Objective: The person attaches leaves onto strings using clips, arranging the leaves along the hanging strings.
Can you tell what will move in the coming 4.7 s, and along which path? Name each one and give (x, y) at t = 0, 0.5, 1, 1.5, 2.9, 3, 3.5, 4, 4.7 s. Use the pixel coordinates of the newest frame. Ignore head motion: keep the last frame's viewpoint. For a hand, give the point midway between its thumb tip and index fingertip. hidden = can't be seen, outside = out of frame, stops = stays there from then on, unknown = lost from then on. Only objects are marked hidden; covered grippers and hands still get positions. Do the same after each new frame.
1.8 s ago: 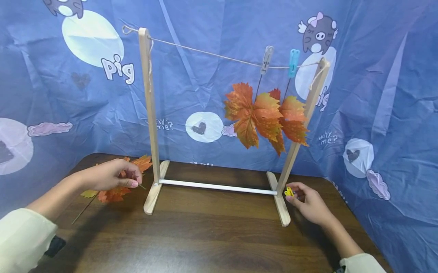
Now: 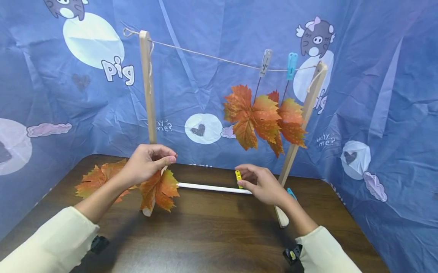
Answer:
yellow clothespin: (239, 178) (232, 167) (225, 153) (229, 130) (236, 64) (236, 60) (238, 49) (237, 53) (235, 56)
orange maple leaf: (157, 187) (172, 184) (184, 179) (194, 168) (211, 135) (213, 134) (214, 129) (216, 129) (218, 127)
left hand: (176, 158) (188, 155) (197, 150) (205, 138) (223, 101) (224, 100) (225, 94) (226, 94) (226, 89)
right hand: (233, 174) (227, 164) (221, 150) (225, 128) (233, 61) (233, 58) (236, 45) (235, 49) (232, 53)

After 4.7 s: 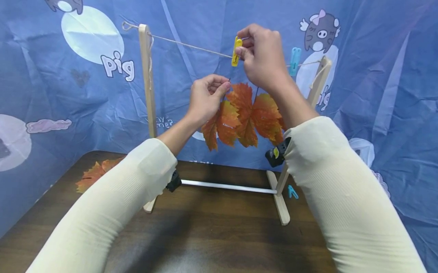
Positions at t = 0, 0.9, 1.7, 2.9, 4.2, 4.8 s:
orange maple leaf: (219, 124) (226, 115) (226, 114) (223, 115) (220, 112) (220, 112)
left hand: (228, 86) (231, 77) (232, 76) (228, 77) (183, 111) (142, 137)
right hand: (234, 48) (235, 49) (235, 50) (234, 47) (330, 53) (341, 108)

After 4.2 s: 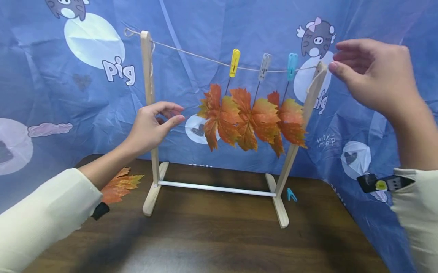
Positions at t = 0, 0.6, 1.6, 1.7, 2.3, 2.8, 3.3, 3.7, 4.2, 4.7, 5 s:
left hand: (184, 115) (143, 140) (100, 178) (97, 183) (101, 199) (112, 197) (123, 202) (131, 207) (136, 208) (139, 207) (140, 204)
right hand: (326, 59) (337, 112) (303, 173) (300, 177) (286, 197) (284, 194) (286, 195) (283, 195) (284, 194) (286, 195) (288, 194)

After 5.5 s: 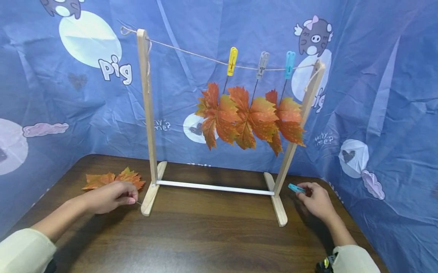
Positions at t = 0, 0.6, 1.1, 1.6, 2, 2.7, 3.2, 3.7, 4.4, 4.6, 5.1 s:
blue clothespin: (296, 189) (294, 195) (274, 194) (252, 188) (240, 184) (217, 172) (208, 159) (211, 137) (215, 106) (215, 99) (212, 76)
orange maple leaf: (114, 182) (112, 194) (113, 210) (127, 209) (139, 209) (156, 207) (167, 196) (180, 179) (183, 161) (183, 157) (186, 143)
left hand: (138, 199) (142, 193) (151, 191) (163, 185) (172, 179) (183, 172) (188, 161) (191, 146) (193, 127) (193, 122) (195, 108)
right hand: (292, 187) (286, 189) (268, 185) (247, 181) (234, 178) (214, 166) (206, 153) (210, 132) (212, 103) (213, 95) (209, 72)

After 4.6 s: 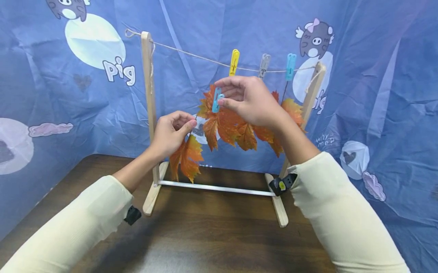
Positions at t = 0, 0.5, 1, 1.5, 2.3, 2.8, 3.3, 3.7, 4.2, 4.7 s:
blue clothespin: (217, 100) (214, 77) (211, 49) (206, 46) (202, 49) (200, 53) (200, 56) stops
orange maple leaf: (185, 157) (188, 143) (188, 129) (184, 121) (186, 120) (190, 119) (190, 119) (191, 119) stops
left hand: (195, 122) (197, 109) (195, 92) (192, 82) (194, 82) (195, 82) (195, 81) stops
right hand: (215, 97) (211, 74) (208, 45) (205, 41) (203, 44) (198, 47) (198, 50) stops

